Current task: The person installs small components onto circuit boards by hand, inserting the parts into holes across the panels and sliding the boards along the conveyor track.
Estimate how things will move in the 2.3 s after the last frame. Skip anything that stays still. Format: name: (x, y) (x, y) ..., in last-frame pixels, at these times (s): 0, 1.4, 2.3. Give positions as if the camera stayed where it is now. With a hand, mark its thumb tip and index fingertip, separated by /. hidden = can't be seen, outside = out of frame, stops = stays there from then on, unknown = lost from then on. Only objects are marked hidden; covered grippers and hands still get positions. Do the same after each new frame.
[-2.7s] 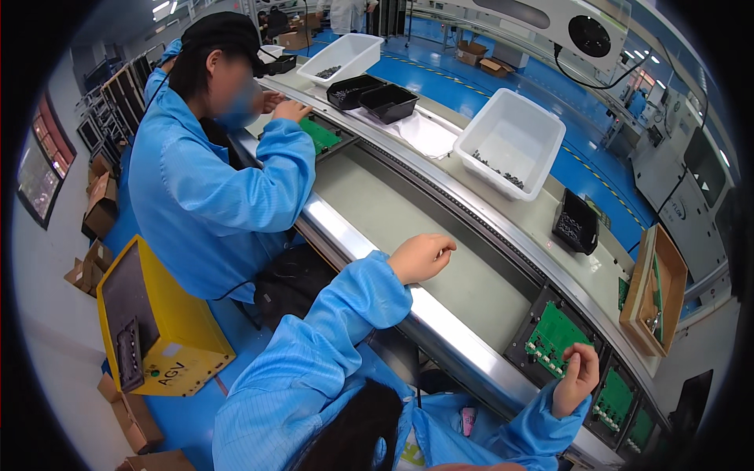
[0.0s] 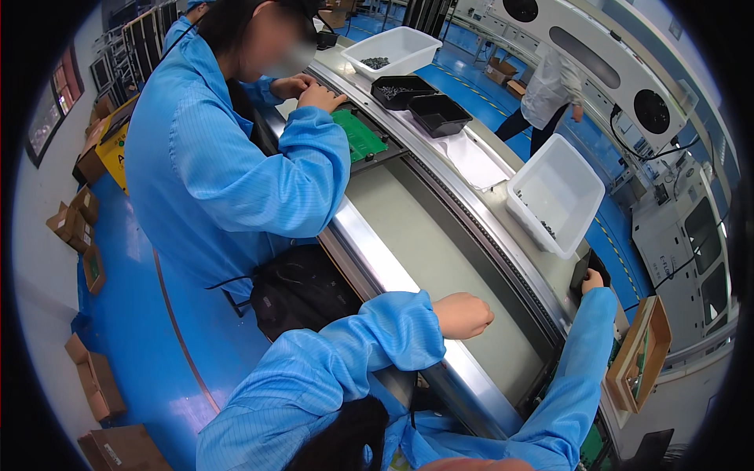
right hand: (584, 280)/(582, 276) (599, 324)/(599, 328) (508, 371)/(507, 383)

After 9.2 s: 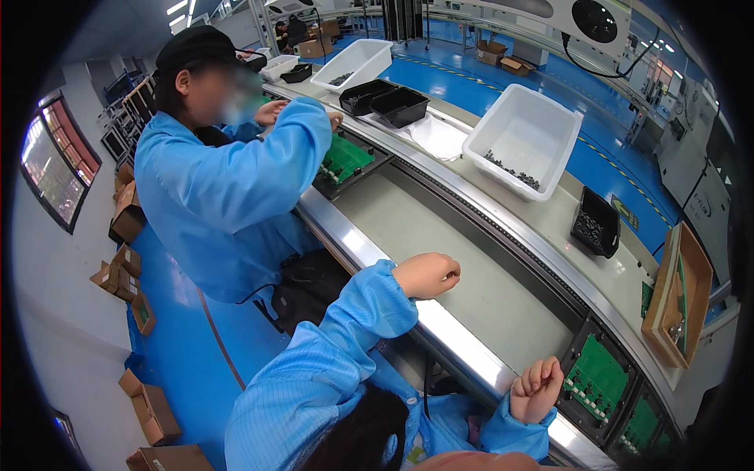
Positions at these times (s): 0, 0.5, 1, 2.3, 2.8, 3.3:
green circuit board panel in black carrier: (344, 159) (344, 159) (340, 160) (496, 286) stops

